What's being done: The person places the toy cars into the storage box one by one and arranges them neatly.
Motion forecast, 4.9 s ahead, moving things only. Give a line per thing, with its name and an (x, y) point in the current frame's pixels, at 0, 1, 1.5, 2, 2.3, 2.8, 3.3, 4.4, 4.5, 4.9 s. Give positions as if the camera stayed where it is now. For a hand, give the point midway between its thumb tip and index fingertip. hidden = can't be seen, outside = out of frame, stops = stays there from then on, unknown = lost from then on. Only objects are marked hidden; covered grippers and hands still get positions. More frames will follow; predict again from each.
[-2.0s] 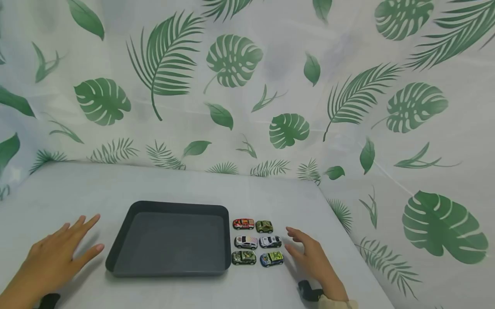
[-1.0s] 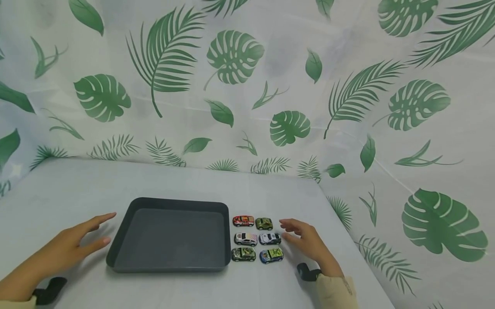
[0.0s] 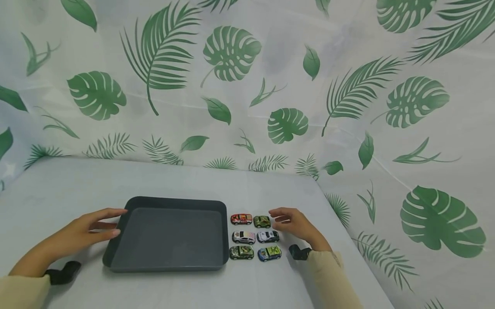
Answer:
olive green camouflage toy car: (262, 221) (262, 221) (261, 221) (262, 221) (262, 220) (257, 216) (253, 213) (235, 211) (233, 211) (226, 211)
right hand: (278, 219) (272, 221) (271, 221) (271, 221) (270, 219) (266, 217) (261, 215) (244, 211) (242, 211) (234, 209)

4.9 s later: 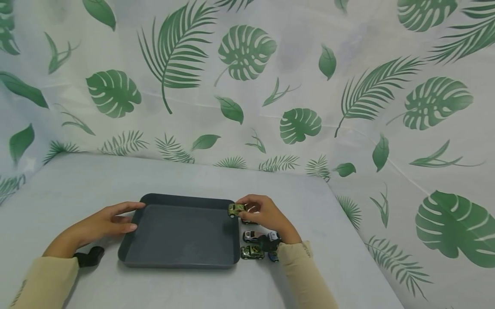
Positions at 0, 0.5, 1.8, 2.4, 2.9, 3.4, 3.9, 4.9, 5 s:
olive green camouflage toy car: (237, 210) (226, 208) (201, 211) (193, 210) (188, 211) (180, 210) (174, 211) (164, 211) (163, 211)
right hand: (246, 209) (236, 208) (211, 211) (202, 210) (197, 210) (189, 210) (184, 211) (172, 210) (171, 210)

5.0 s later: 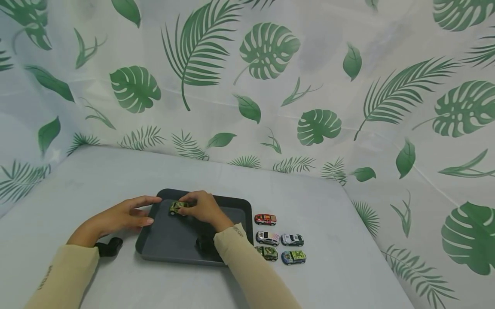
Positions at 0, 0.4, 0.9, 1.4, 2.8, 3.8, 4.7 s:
right hand: (187, 207) (183, 206) (184, 207) (187, 204) (208, 215) (228, 213) (244, 211)

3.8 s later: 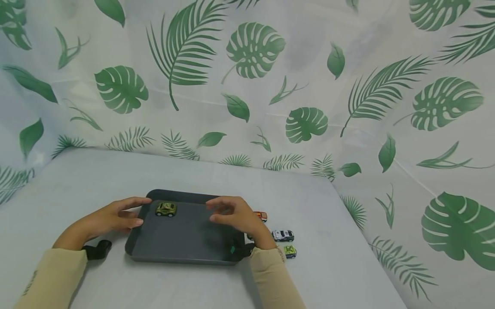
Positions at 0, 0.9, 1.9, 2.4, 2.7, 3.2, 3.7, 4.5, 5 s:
right hand: (218, 211) (234, 209) (251, 214) (260, 217) (265, 219) (271, 221) (279, 223) (288, 228) (290, 233)

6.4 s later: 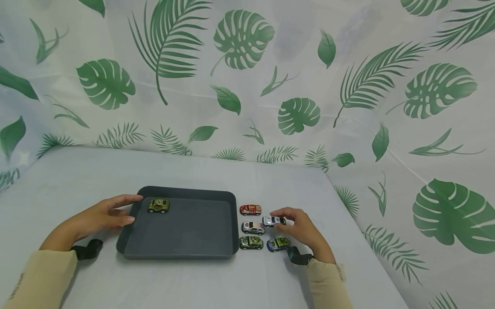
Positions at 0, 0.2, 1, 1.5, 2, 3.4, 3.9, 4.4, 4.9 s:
white and black toy police car: (274, 221) (271, 220) (259, 218) (250, 216) (238, 217) (209, 221) (198, 223) (188, 224) (181, 225)
right hand: (280, 221) (277, 220) (265, 218) (256, 216) (244, 217) (217, 220) (206, 221) (196, 223) (189, 224)

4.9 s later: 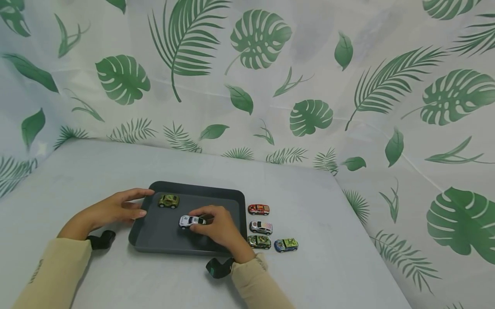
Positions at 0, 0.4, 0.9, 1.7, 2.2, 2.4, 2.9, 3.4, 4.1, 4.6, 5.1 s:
white and black toy police car: (192, 221) (185, 222) (179, 221) (170, 219) (165, 217) stops
right hand: (199, 221) (192, 221) (186, 219) (178, 216) (173, 215) (172, 215) (176, 213) (186, 216) (193, 228) (202, 228) (212, 232)

